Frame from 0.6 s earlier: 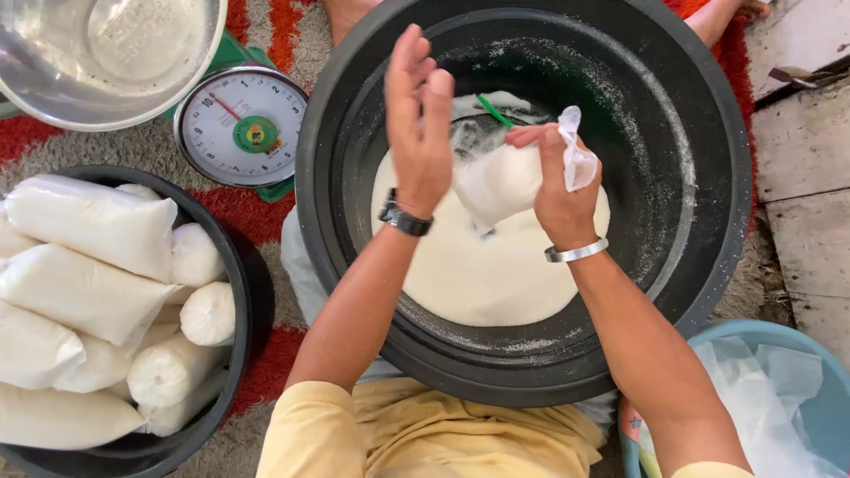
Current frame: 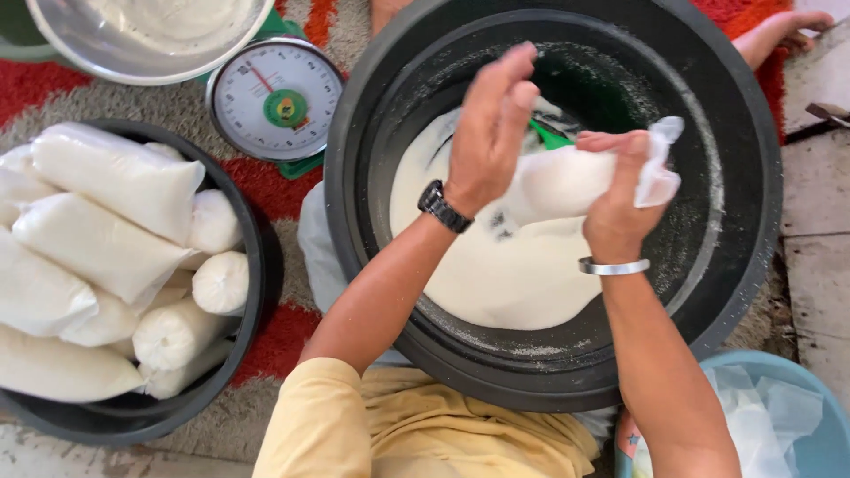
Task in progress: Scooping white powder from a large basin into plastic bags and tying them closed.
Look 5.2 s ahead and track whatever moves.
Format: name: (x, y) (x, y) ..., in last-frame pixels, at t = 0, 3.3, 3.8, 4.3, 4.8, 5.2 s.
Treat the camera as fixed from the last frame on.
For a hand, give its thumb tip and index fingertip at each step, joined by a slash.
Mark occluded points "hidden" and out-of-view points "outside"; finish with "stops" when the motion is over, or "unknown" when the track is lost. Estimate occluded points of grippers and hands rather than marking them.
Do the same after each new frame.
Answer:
clear plastic bag of white powder: (568, 182) (212, 46) (309, 71) (430, 101) (574, 136) (547, 150)
left hand: (527, 95)/(531, 53) (523, 197)/(515, 189) (529, 206)/(530, 202) (482, 161)/(471, 135) (507, 230)/(495, 217) (507, 143)/(522, 79)

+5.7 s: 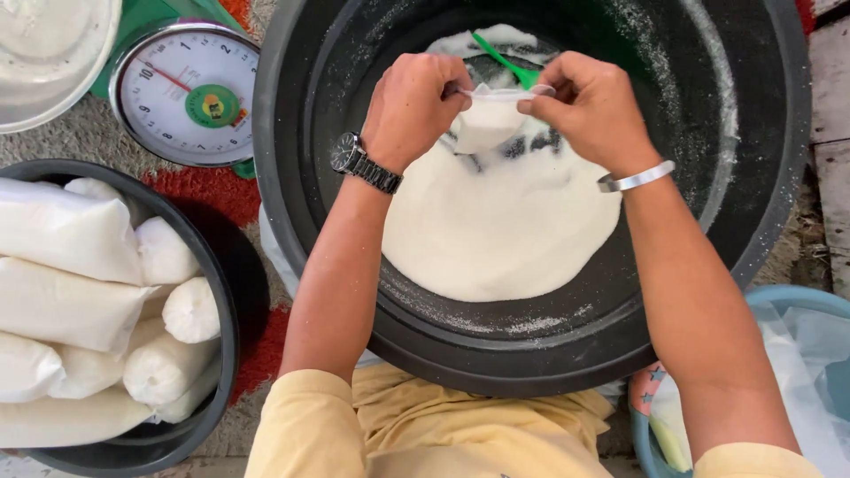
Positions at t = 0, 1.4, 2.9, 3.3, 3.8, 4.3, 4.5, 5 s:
clear plastic bag of white powder: (489, 119) (499, 117) (492, 134) stops
left hand: (458, 101)/(461, 91) (485, 113)/(498, 43) (484, 103)/(479, 106) (488, 105)/(486, 93) (482, 100)/(476, 115) (484, 109)/(479, 113) (482, 104)/(475, 116) (479, 108)/(474, 107)
right hand: (525, 105)/(538, 96) (503, 98)/(506, 101) (513, 95)/(512, 107) (510, 99)/(514, 108) (500, 111)/(502, 108) (506, 106)/(509, 110) (516, 99)/(519, 101) (506, 108)/(508, 114)

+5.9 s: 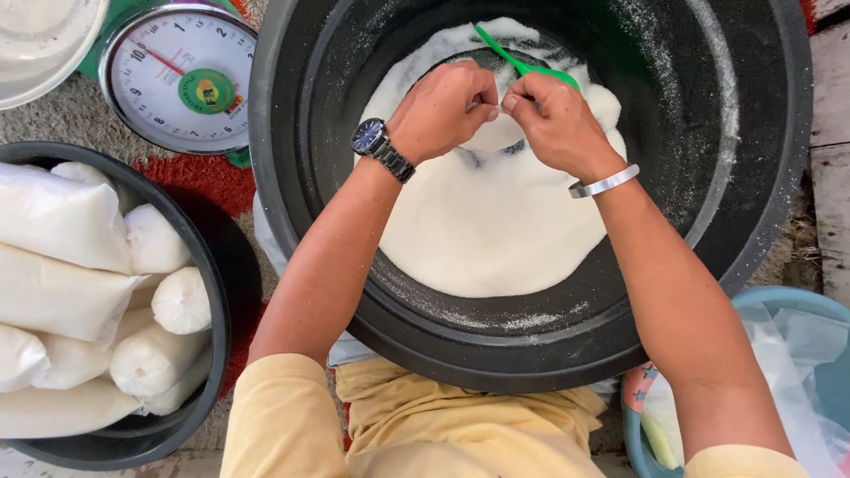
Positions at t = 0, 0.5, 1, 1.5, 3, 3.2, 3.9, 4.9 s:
left hand: (486, 113)/(484, 108) (487, 104)/(481, 117) (488, 107)/(486, 108) (482, 110)/(478, 117) (479, 113)/(476, 117) (477, 128)/(478, 120) (477, 117)/(476, 117) (483, 133)/(488, 124)
right hand: (511, 101)/(514, 112) (517, 104)/(528, 116) (509, 112)/(512, 112) (511, 111)/(509, 100) (506, 118)/(505, 121) (507, 118)/(507, 124) (503, 118)/(500, 121) (521, 139)/(528, 147)

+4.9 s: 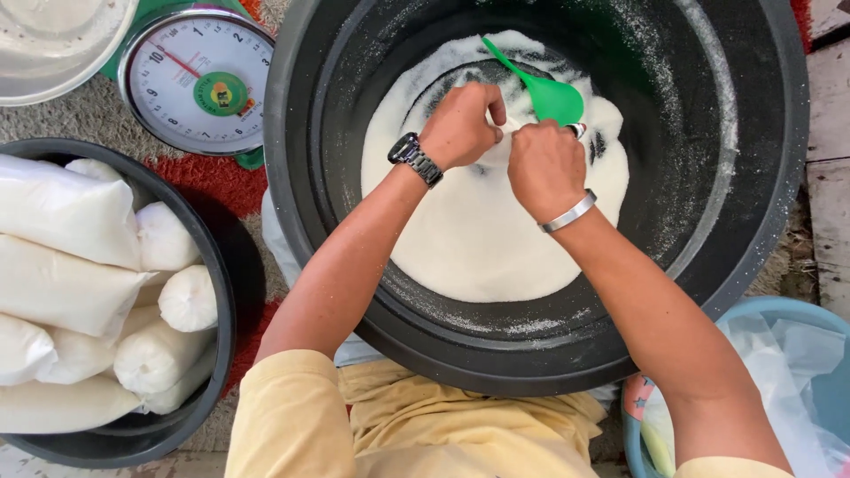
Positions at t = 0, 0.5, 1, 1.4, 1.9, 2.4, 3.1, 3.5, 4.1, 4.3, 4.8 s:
clear plastic bag of white powder: (497, 146) (497, 144) (504, 133) (509, 131) (500, 143) (488, 153) (490, 151) (486, 151) (486, 147) (490, 151) (494, 152)
left hand: (488, 135)/(493, 126) (486, 130)/(487, 113) (500, 133)/(494, 124) (513, 156)/(493, 129) (503, 132)/(500, 142) (497, 123)/(494, 128) (490, 122)/(489, 127) (483, 122)/(488, 123) (479, 118)/(485, 115) (486, 133)/(479, 123) (486, 123)/(485, 127)
right hand: (526, 142)/(533, 150) (520, 107)/(517, 134) (514, 106)/(511, 111) (521, 103)/(515, 109) (514, 116)/(499, 117) (507, 134)/(501, 142) (514, 120)/(510, 123) (510, 118)/(508, 120) (506, 124)/(498, 128) (509, 125)/(501, 127) (509, 121)/(506, 124)

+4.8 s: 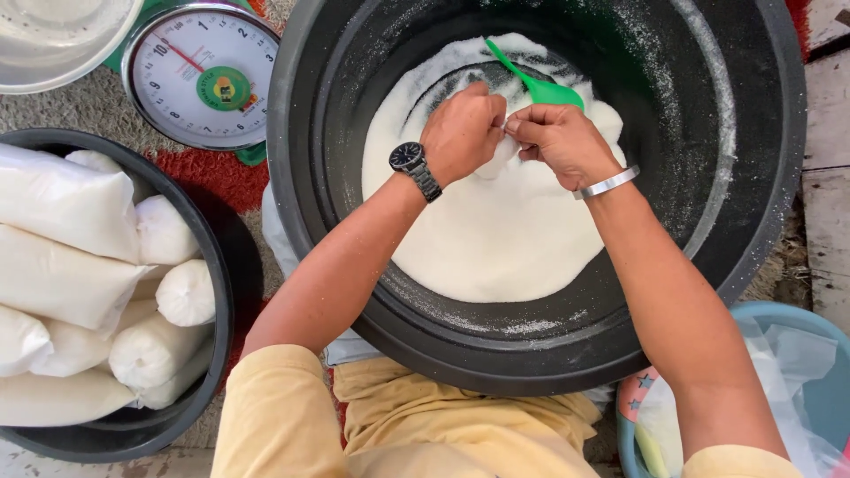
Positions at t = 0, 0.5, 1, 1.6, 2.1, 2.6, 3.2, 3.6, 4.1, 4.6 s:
clear plastic bag of white powder: (497, 155) (496, 156) (495, 156) (491, 145) (496, 139) (506, 131) (488, 135) (509, 130) (497, 137) (499, 137)
left hand: (490, 127)/(488, 131) (496, 143)/(482, 132) (497, 139)/(482, 133) (482, 125)/(484, 134) (476, 130)/(481, 140) (497, 120)/(500, 134) (488, 113)/(492, 106) (506, 113)/(511, 107) (500, 111)/(498, 111) (498, 116)/(496, 106)
right hand: (512, 126)/(509, 128) (507, 128)/(505, 129) (507, 130)/(505, 130) (514, 127)/(515, 136) (520, 119)/(520, 125) (517, 110)/(514, 114) (514, 108)/(508, 109) (530, 107)/(526, 110) (516, 114)/(515, 116) (521, 110)/(515, 108)

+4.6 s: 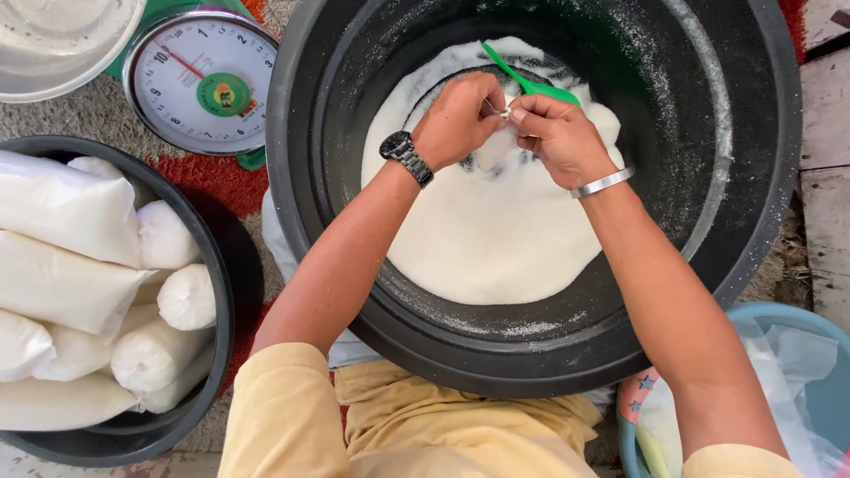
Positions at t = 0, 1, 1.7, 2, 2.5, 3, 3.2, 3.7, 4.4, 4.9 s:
clear plastic bag of white powder: (495, 141) (505, 129) (519, 126) (516, 125) (516, 100) (533, 82) (533, 88) (508, 85) outside (70, 413)
left hand: (494, 120)/(492, 110) (494, 113)/(487, 116) (501, 125)/(501, 126) (503, 124)/(502, 118) (496, 69)/(472, 68) (462, 71)/(462, 93) (490, 78)/(501, 49) (507, 143)/(483, 69) (40, 402)/outside (108, 369)/(43, 432)
right hand: (516, 114)/(511, 112) (525, 108)/(526, 114) (533, 103)/(533, 111) (531, 122)/(530, 93) (511, 108)/(539, 57) (564, 81)/(576, 25) (548, 96)/(563, 36) (542, 89)/(530, 44) (563, 90)/(542, 64) (566, 93)/(549, 56)

